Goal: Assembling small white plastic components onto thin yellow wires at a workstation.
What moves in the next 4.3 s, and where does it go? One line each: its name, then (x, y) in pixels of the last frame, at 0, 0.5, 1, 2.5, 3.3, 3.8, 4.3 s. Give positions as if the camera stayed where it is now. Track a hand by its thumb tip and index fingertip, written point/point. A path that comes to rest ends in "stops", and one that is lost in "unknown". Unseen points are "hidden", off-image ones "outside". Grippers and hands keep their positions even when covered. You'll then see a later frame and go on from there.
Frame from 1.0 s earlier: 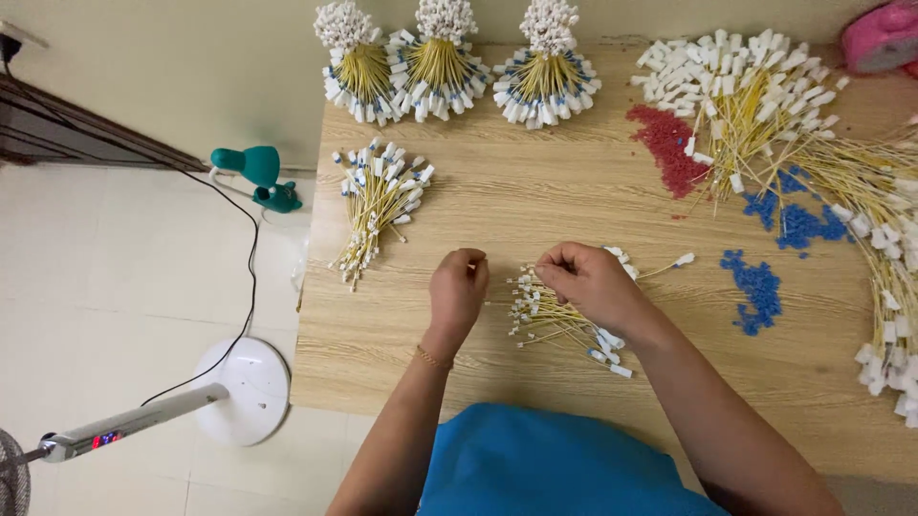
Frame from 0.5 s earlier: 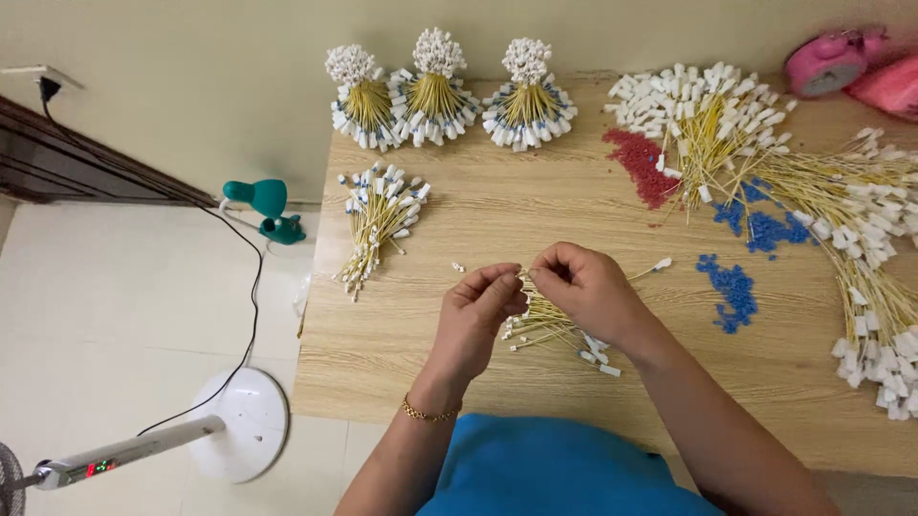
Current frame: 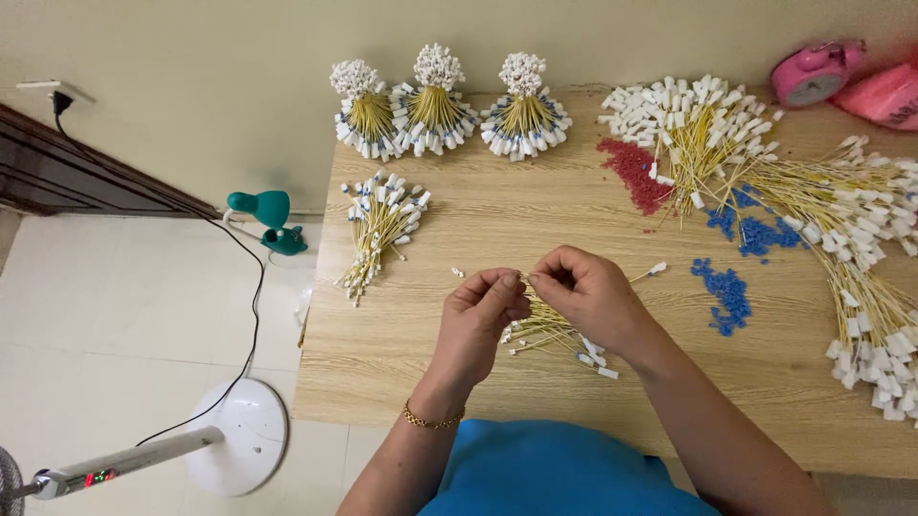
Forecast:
thin yellow wire with white connector: (526, 278) (523, 278) (523, 276) (530, 280) (533, 286) (508, 294) hidden
small white plastic component: (518, 278) (517, 276) (507, 273) (521, 279) (526, 287) (495, 295) hidden
left hand: (506, 280)/(515, 280) (508, 278)/(517, 278) (500, 277)/(507, 262) (512, 284)/(518, 276) (520, 289)/(524, 282) (505, 299)/(502, 283) (569, 347)/(552, 281)

